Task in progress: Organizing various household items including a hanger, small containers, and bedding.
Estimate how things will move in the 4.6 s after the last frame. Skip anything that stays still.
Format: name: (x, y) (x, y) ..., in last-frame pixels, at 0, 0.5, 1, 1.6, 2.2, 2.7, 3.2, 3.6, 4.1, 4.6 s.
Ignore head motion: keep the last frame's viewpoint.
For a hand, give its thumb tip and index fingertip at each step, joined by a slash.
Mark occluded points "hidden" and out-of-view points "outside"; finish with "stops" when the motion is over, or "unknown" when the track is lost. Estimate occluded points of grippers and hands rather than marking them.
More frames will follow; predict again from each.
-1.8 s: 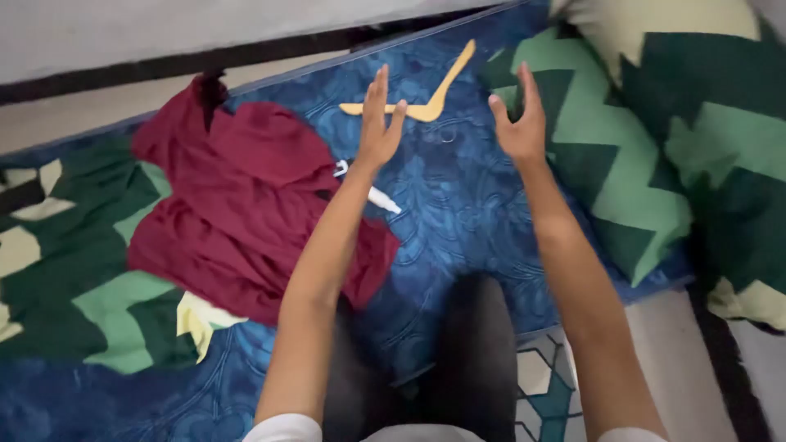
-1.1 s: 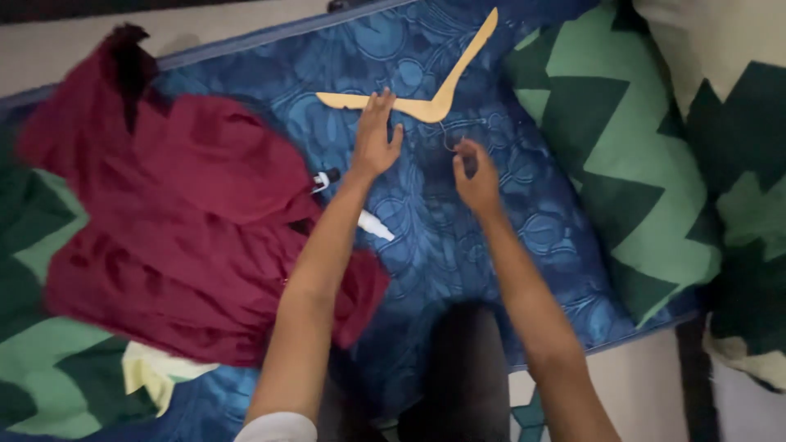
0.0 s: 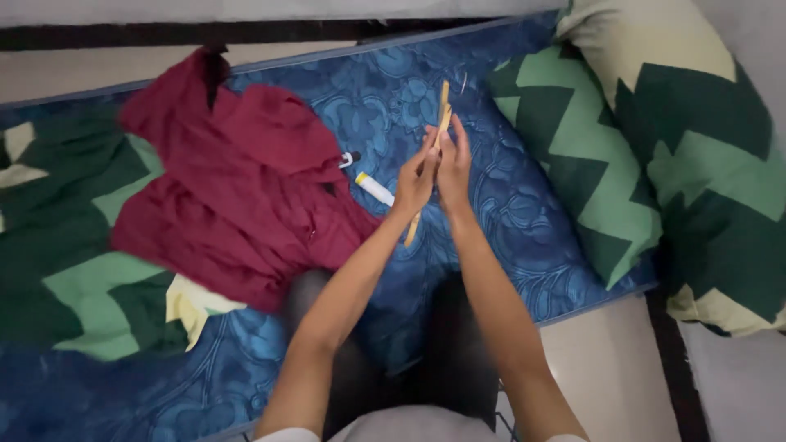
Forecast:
wooden clothes hanger: (443, 123) (424, 147) hidden hidden hidden hidden hidden hidden hidden hidden
left hand: (434, 152)/(434, 132) (414, 178)/(419, 141) unknown
right hand: (445, 134)/(450, 116) (434, 169)/(428, 133) unknown

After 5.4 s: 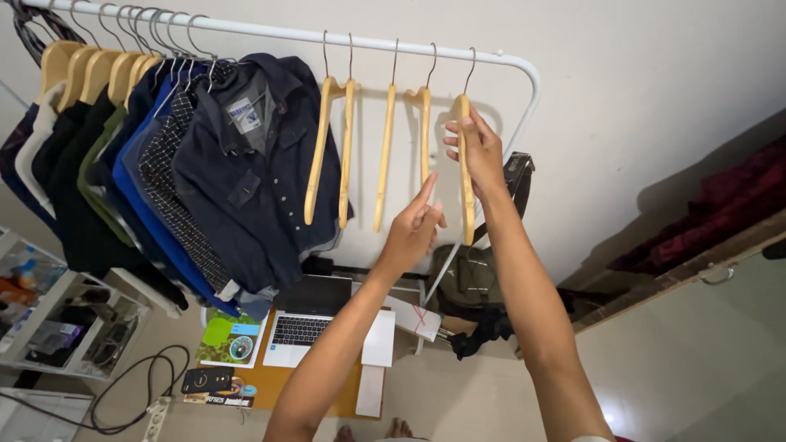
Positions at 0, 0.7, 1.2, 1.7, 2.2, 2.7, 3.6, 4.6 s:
left hand: (439, 210)/(433, 173) (448, 213)/(441, 180) (466, 224)/(478, 205) (502, 312)/(532, 307) outside outside unknown
right hand: (466, 119)/(467, 104) (477, 173)/(475, 153) (529, 236)/(526, 222) (597, 412)/(601, 387) outside outside unknown

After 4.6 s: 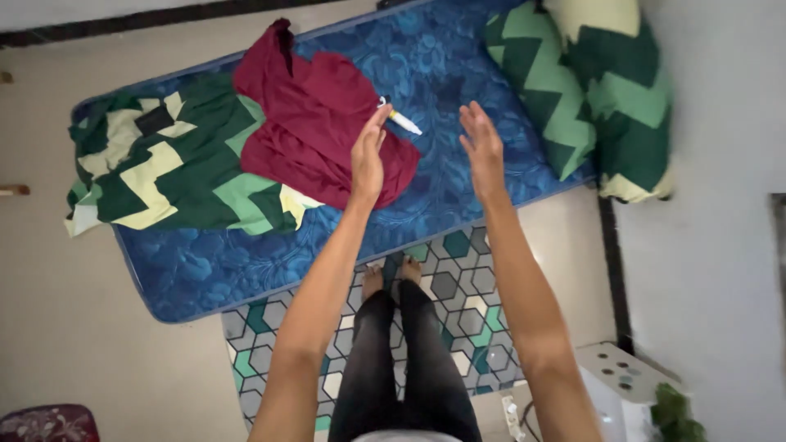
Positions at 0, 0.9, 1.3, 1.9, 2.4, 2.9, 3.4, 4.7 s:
white spray bottle with yellow base: (404, 122) (404, 122) (407, 129) (467, 131) (567, 162) (620, 308) outside outside
left hand: (370, 126)/(384, 107) (376, 132)/(382, 123) (380, 132)/(387, 123) (466, 138)/(467, 120) (567, 170)/(568, 130) (616, 317)/(633, 282) outside outside
right hand: (483, 118)/(474, 104) (421, 139)/(428, 127) (419, 132)/(422, 128) (486, 108)/(480, 99) (599, 142)/(603, 115) (654, 309)/(661, 283) outside outside

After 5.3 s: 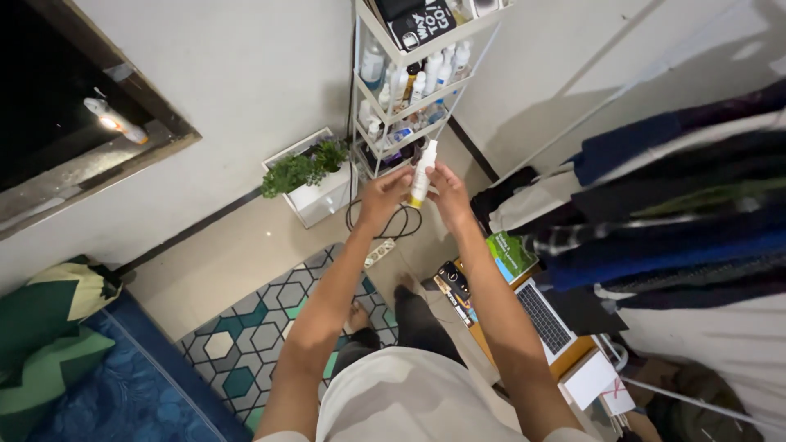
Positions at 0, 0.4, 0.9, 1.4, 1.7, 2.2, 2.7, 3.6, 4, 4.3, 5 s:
white spray bottle with yellow base: (424, 173) (424, 142) (419, 92) (401, 89) (396, 92) hidden hidden hidden hidden hidden hidden
left hand: (408, 177)/(412, 169) (407, 146)/(410, 140) (390, 123)/(390, 119) (374, 123)/(371, 119) (369, 124)/(366, 121) (332, 167)/(332, 162) (257, 376)/(248, 358) outside outside outside outside
right hand: (430, 169)/(424, 161) (432, 136)/(426, 133) (417, 98)/(426, 84) (399, 96)/(402, 79) (397, 101)/(401, 83) (385, 144)/(380, 133) (304, 296)/(288, 290) outside outside outside outside

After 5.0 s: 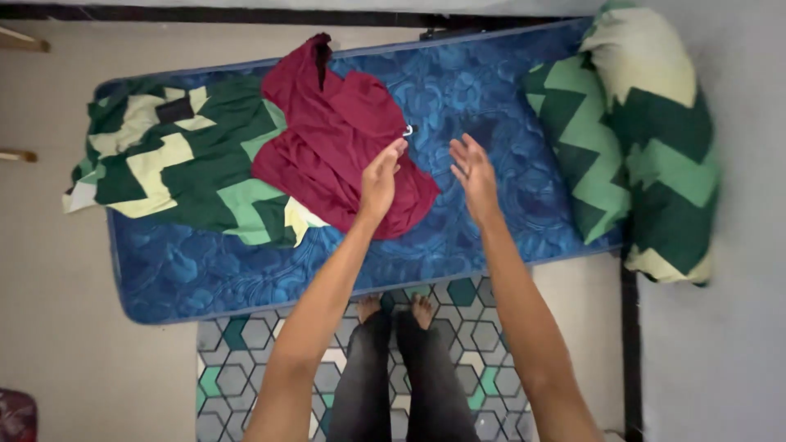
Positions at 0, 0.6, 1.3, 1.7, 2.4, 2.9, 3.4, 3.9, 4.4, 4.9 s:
small labeled bottle with black cap: (408, 130) (408, 130) (417, 127) (421, 156) (537, 237) (610, 332) outside outside outside outside
left hand: (391, 152)/(401, 141) (392, 140)/(401, 131) (384, 141)/(393, 131) (412, 151)/(417, 138) (525, 221)/(528, 186) (594, 307)/(611, 251) outside outside outside outside
right hand: (475, 146)/(465, 136) (433, 136)/(426, 136) (418, 119)/(415, 122) (429, 144)/(427, 139) (552, 212)/(537, 198) (648, 309)/(617, 264) outside outside outside outside

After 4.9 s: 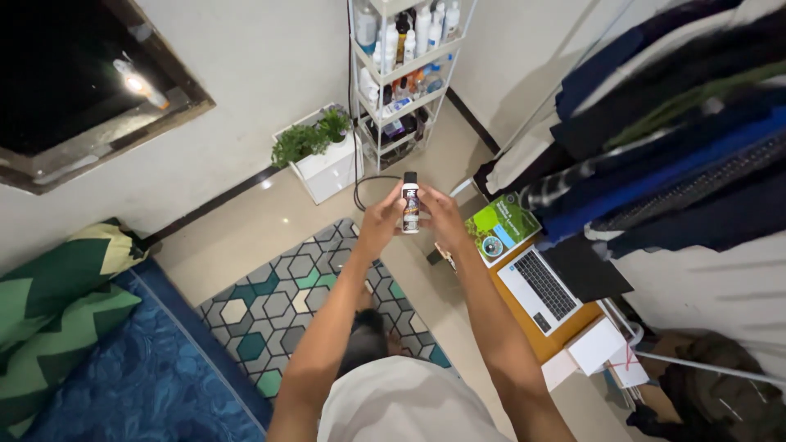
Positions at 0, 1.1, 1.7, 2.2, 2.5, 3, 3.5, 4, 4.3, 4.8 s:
small labeled bottle with black cap: (410, 205) (392, 148) (406, 106) (424, 46) (415, 33) (407, 42) stops
left hand: (403, 201)/(403, 182) (384, 141)/(386, 127) (397, 93)/(397, 82) (394, 77)/(390, 71) (384, 78)/(379, 73) (376, 78)/(372, 75) (366, 75)/(376, 76) (365, 95)/(375, 89) (376, 125)/(389, 116) (398, 159)/(415, 149)
right hand: (421, 192)/(411, 185) (398, 137)/(393, 130) (411, 96)/(407, 93) (418, 51)/(428, 39) (410, 39)/(415, 20) (407, 46)/(408, 30) (423, 52)/(418, 52) (451, 100)/(444, 97) (471, 142)/(465, 134) (491, 186)/(487, 174)

